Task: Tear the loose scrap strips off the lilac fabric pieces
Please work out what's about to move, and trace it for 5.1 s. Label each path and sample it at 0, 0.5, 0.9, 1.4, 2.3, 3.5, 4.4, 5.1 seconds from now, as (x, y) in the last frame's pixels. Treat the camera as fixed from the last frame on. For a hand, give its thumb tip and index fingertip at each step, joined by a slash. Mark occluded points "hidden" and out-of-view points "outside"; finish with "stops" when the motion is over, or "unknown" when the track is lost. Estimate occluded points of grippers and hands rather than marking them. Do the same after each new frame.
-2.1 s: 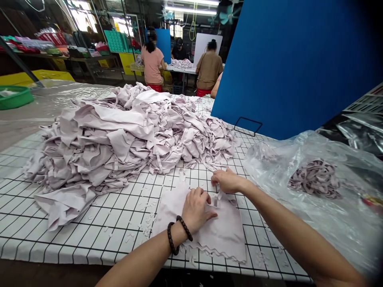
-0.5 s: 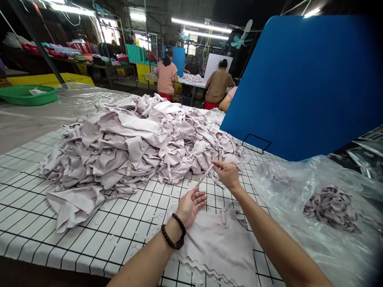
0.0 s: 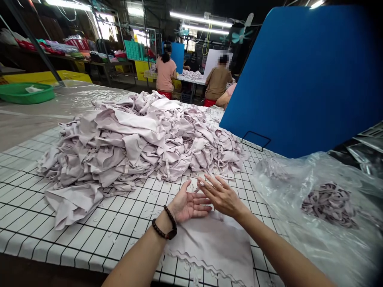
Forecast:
lilac camisole piece with scalloped hem: (211, 241) (210, 244) (211, 244) (209, 239) (211, 237) (200, 239) (195, 240) (197, 241)
left hand: (192, 180)/(207, 197) (203, 188)/(206, 197) (206, 192)/(205, 195) (203, 190)/(201, 194) (198, 196)/(197, 198) (193, 215)/(187, 210) (193, 214)/(188, 213) (191, 216)/(185, 207)
right hand: (210, 194)/(198, 186) (212, 198)/(198, 194) (213, 188)/(207, 187) (206, 186)/(207, 191) (199, 193)/(200, 196) (192, 207)/(193, 213) (192, 208)/(193, 213) (198, 180)/(193, 182)

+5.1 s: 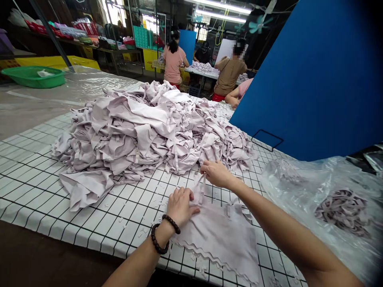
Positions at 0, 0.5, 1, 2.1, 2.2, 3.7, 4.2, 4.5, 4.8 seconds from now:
lilac camisole piece with scalloped hem: (139, 110) (139, 110) (139, 110) (195, 139) (203, 156) (195, 176) (196, 173) (200, 168) (192, 172)
left hand: (199, 210)/(193, 200) (197, 215)/(200, 198) (187, 203)/(185, 185) (168, 136)/(165, 127) (178, 147)/(175, 138) (200, 146)/(210, 147) unknown
right hand: (207, 175)/(202, 176) (212, 182)/(204, 175) (182, 151)/(182, 149) (225, 144)/(221, 143) (233, 168)/(227, 168) (211, 176)/(208, 171) (206, 186)/(210, 188) (227, 168)/(226, 171) (190, 195)/(198, 186)

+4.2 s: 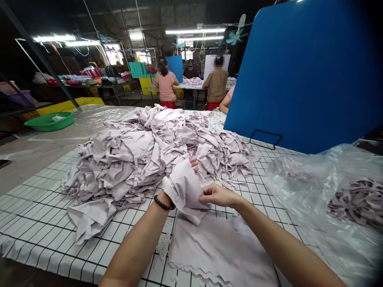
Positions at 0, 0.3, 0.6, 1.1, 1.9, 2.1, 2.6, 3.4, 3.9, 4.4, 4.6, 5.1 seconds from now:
lilac camisole piece with scalloped hem: (187, 190) (191, 184) (184, 188) (199, 182) (194, 180) (200, 177) (205, 187) (214, 173) (216, 174) (220, 168) (217, 179) (227, 167)
right hand: (203, 200)/(207, 201) (221, 178)/(222, 181) (188, 212)/(196, 201) (219, 178)/(220, 179) (201, 176)/(202, 175) (208, 168)/(207, 169) (215, 174)/(205, 168) (225, 135)/(224, 133) (239, 138)/(241, 136) (241, 139)/(241, 137) (251, 144)/(252, 142) (244, 131)/(244, 131)

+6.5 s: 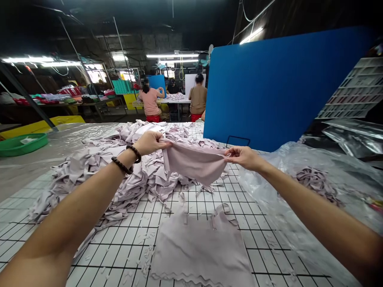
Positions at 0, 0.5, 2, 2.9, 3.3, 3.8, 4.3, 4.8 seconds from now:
lilac camisole piece with scalloped hem: (195, 163) (193, 170) (200, 243) (199, 246) (200, 246) stops
left hand: (171, 145)/(158, 145) (164, 159)/(153, 156) (154, 267)/(164, 260) (229, 236)/(231, 229) (228, 234)/(226, 221) stops
right hand: (225, 160)/(225, 156) (235, 160)/(234, 162) outside/(243, 278) (218, 191)/(213, 187) (228, 179)/(228, 184) (234, 194)/(225, 187) (223, 181)/(221, 180) (225, 171)/(227, 166)

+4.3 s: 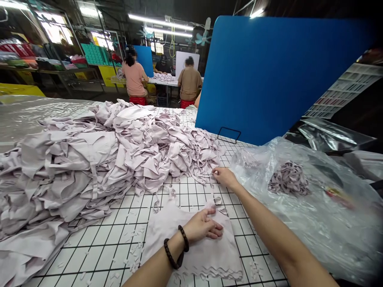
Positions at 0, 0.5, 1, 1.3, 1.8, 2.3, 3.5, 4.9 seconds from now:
left hand: (220, 225)/(215, 212) (221, 225)/(215, 211) (218, 201)/(206, 193) (218, 188)/(215, 190) (215, 193)/(219, 202) (210, 190)/(220, 192) (207, 224)/(202, 223) (207, 224)/(201, 224)
right hand: (215, 173)/(213, 172) (220, 165)/(221, 159) (218, 171)/(215, 166) (221, 181)/(216, 175) (220, 226)/(211, 222) (220, 210)/(218, 211) (205, 215)/(206, 213) (204, 216)/(208, 214)

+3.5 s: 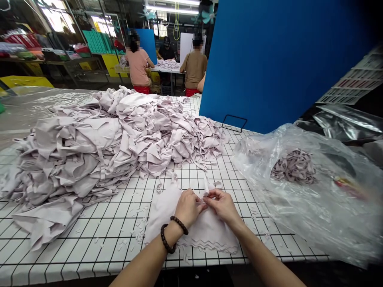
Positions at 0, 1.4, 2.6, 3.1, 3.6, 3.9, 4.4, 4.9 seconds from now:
left hand: (206, 205)/(201, 204) (206, 205)/(201, 205) (206, 205)/(201, 205) (206, 206)/(200, 205) (207, 205)/(201, 206) (207, 209)/(200, 195) (197, 229)/(197, 209) (172, 194)/(173, 188)
right hand: (205, 197)/(205, 196) (203, 198)/(207, 197) (206, 201)/(206, 200) (205, 200)/(209, 198) (209, 201)/(208, 200) (209, 192)/(210, 189) (186, 184)/(187, 185) (159, 169)/(167, 170)

